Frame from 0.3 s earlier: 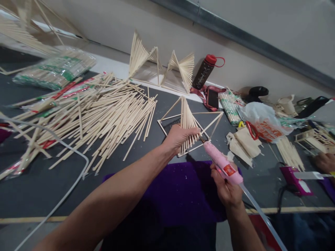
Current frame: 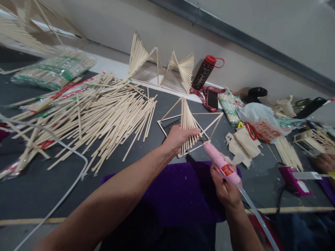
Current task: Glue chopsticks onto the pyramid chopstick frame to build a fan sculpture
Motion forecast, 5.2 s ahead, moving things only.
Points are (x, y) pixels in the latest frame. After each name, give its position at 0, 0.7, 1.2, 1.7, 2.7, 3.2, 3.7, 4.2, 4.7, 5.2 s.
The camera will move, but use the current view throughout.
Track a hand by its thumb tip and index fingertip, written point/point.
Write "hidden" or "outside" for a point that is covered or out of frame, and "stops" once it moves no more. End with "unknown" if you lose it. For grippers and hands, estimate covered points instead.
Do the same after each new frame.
pink hot glue gun: (221, 162) (218, 162) (283, 149) (263, 146) (253, 154) stops
right hand: (213, 172)/(215, 162) (211, 171)/(211, 162) (263, 156)/(258, 155) (265, 137)/(258, 147) (205, 135)/(203, 136) (202, 136)/(200, 135) (202, 136)/(200, 135) (202, 137)/(200, 136) stops

